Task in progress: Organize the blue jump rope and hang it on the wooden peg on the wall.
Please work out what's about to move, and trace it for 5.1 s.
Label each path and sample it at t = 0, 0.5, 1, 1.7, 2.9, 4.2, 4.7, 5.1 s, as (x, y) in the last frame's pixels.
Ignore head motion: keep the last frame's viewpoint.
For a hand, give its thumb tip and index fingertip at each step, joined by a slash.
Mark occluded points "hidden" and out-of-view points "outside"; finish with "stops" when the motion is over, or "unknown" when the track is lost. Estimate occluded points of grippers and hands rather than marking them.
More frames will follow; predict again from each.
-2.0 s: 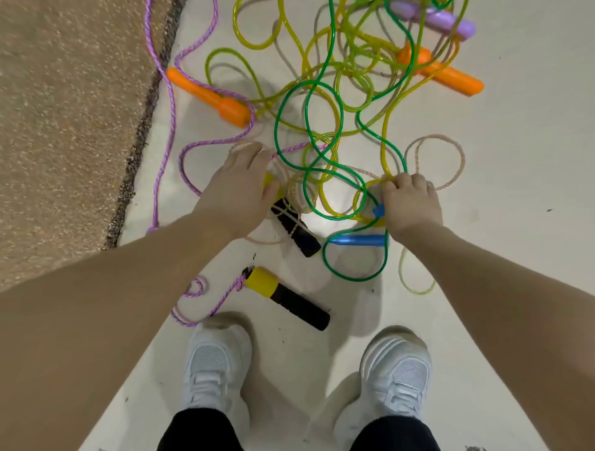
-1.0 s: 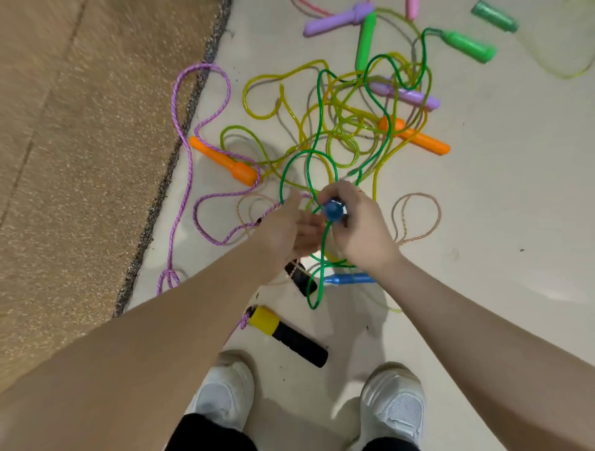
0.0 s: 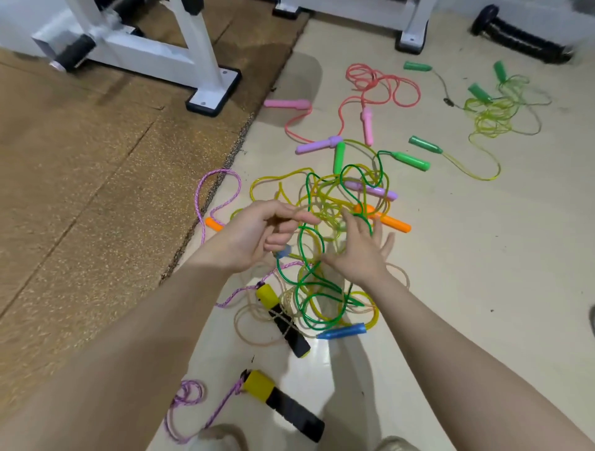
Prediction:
jump rope with blue handles and tan cord: (296, 265) (279, 255) (271, 294) (284, 301) (278, 280) (248, 280) (280, 307) (255, 286)
left hand: (295, 216)/(321, 221) (245, 187)/(244, 164) (255, 203)/(244, 185) (306, 231)/(317, 274) (268, 194)/(281, 177) (230, 217)/(239, 213) (312, 241)/(341, 267) (224, 229)/(230, 219)
right hand: (321, 252)/(339, 212) (367, 253)/(374, 268) (288, 313)/(290, 323) (366, 210)/(356, 214) (296, 285)/(296, 305) (307, 327)/(283, 327) (316, 239)/(328, 254) (323, 293)/(306, 300)

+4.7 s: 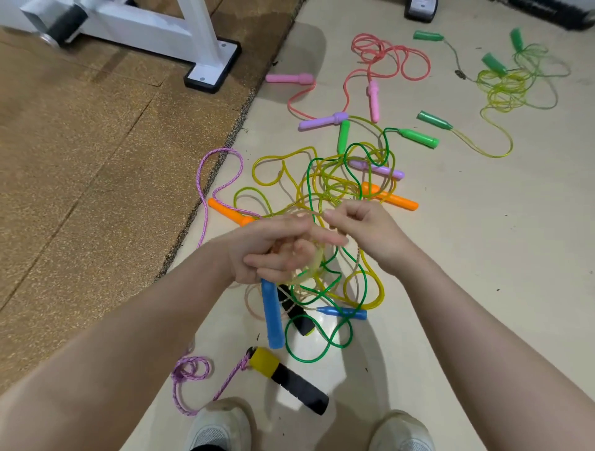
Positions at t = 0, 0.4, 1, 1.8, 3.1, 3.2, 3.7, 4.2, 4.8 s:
jump rope with blue handles and tan cord: (284, 284) (259, 264) (274, 298) (255, 260) (274, 273) (273, 264) (254, 247) (263, 243) (260, 267)
left hand: (317, 214)/(346, 242) (226, 207)/(232, 198) (314, 240)/(327, 285) (273, 222)/(277, 209) (308, 216)/(341, 259) (300, 209)/(335, 225) (277, 211)/(287, 222) (274, 184)/(310, 193) (264, 229)/(279, 251)
right hand: (320, 215)/(333, 231) (327, 270)/(310, 277) (357, 182)/(349, 193) (282, 279)/(278, 288) (305, 213)/(315, 227) (302, 234)/(304, 251) (282, 251)/(279, 257) (302, 240)/(309, 251) (313, 205)/(310, 219)

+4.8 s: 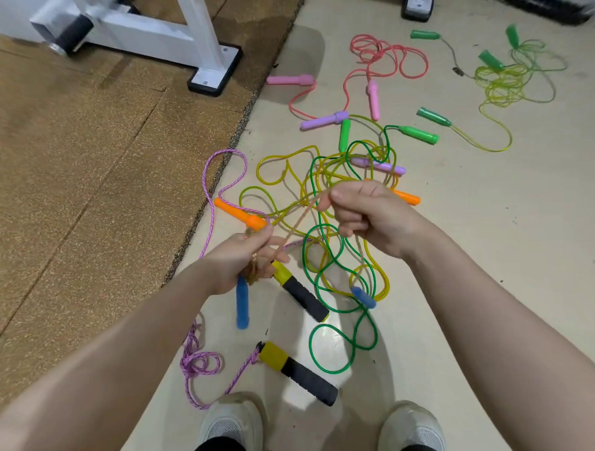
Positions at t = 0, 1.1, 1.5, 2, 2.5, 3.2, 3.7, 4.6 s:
jump rope with blue handles and tan cord: (270, 260) (285, 247) (292, 251) (292, 254) (301, 233) (285, 241) (289, 251) (303, 239)
left hand: (272, 225)/(286, 246) (305, 217)/(317, 252) (296, 194)/(294, 241) (289, 202)/(300, 254) (287, 204)/(302, 215) (277, 212)/(285, 225) (287, 227)/(298, 233) (300, 212)/(308, 230)
right hand: (320, 198)/(317, 211) (299, 207)/(298, 215) (300, 226)/(286, 225) (292, 223)/(292, 235) (310, 202)/(311, 223) (323, 267)/(319, 280) (320, 207)/(319, 201) (324, 197)/(285, 217)

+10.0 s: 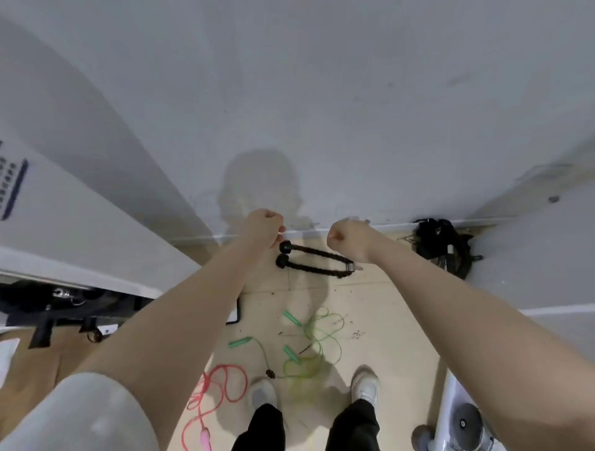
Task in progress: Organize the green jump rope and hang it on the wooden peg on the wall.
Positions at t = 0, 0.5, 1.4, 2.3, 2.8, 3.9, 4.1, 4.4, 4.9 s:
light green jump rope with green handles: (316, 337) (316, 337) (312, 334) (312, 323) (313, 320) (314, 320) (313, 319) (301, 319) (309, 315)
left hand: (278, 217)/(281, 219) (282, 297)/(286, 295) (296, 301)/(303, 299) (304, 295)/(306, 297) (290, 293)/(280, 299) (299, 290)/(308, 310) (313, 302)/(320, 310) (289, 283)/(293, 285) (308, 292)/(319, 299)
right hand: (334, 239)/(338, 250) (316, 310)/(315, 314) (295, 311)/(295, 311) (301, 290)/(304, 293) (323, 282)/(327, 290) (307, 283)/(310, 289) (312, 289)/(313, 294) (303, 322)/(302, 326) (312, 290)/(311, 297)

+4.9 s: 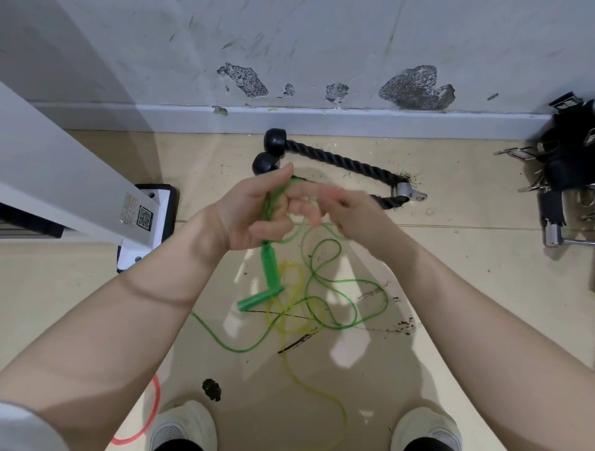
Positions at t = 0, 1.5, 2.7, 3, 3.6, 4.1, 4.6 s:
light green jump rope with green handles: (302, 256) (309, 268) (290, 221) (254, 231) (249, 223) (287, 218) (280, 243)
left hand: (302, 168)/(337, 199) (332, 214)/(341, 254) (317, 167)/(342, 159) (261, 187)/(268, 202) (268, 164)/(278, 175) (307, 165)/(339, 231) (302, 191)/(313, 244)
right hand: (319, 194)/(314, 214) (323, 183)/(325, 199) (307, 227)/(318, 251) (290, 230)/(295, 248) (278, 255)/(263, 263) (326, 195)/(319, 209) (292, 223)/(295, 237)

